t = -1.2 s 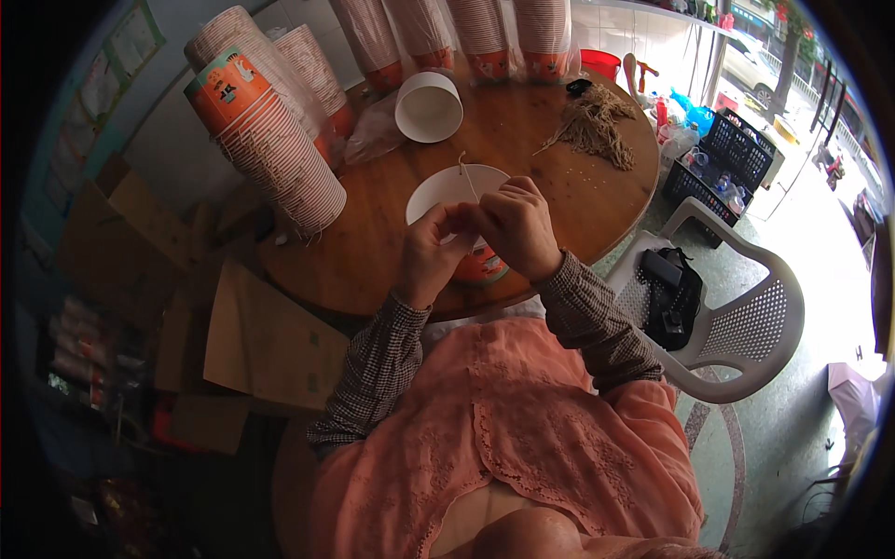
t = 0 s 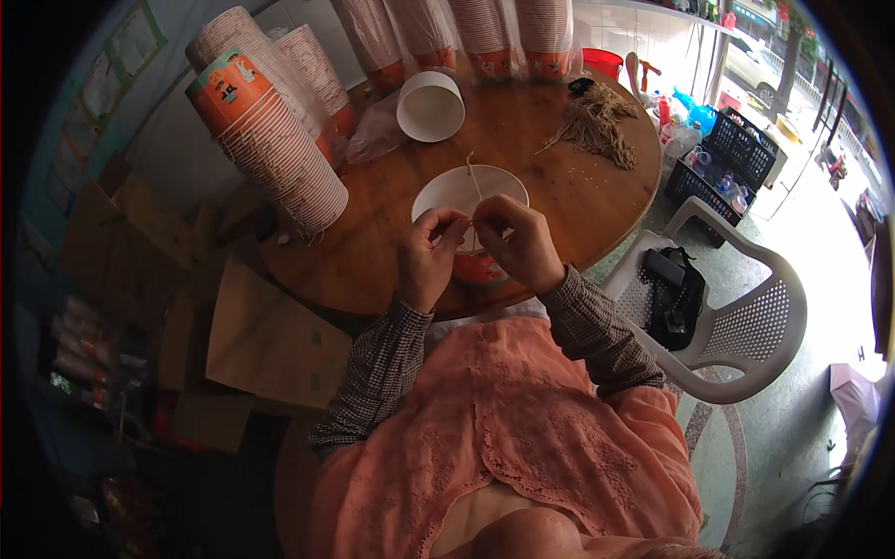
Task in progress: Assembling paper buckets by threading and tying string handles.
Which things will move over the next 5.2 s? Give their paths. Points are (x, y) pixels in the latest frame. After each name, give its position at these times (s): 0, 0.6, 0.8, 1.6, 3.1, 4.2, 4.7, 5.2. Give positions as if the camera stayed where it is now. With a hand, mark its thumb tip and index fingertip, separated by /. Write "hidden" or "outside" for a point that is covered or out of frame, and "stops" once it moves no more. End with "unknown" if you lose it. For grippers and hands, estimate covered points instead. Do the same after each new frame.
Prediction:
orange paper bucket with white interior: (471, 224) (471, 224) (471, 225) (470, 223) (484, 222) (491, 227) (500, 220) (497, 214)
twine string handle: (478, 200) (476, 199) (476, 200) (470, 203) (494, 212) (501, 188) (541, 200) (544, 196)
left hand: (465, 221)/(465, 220) (463, 219)/(463, 215) (463, 219)/(468, 218) (458, 216)/(459, 201) (484, 220)/(484, 199) (505, 219)/(500, 215) (486, 247)/(477, 246) (499, 245)/(494, 239)
right hand: (486, 224)/(482, 218) (482, 226)/(481, 212) (481, 225)/(481, 211) (476, 223)/(483, 212) (516, 212)/(510, 208) (513, 211)/(516, 197) (551, 147)/(560, 145) (555, 147)/(559, 149)

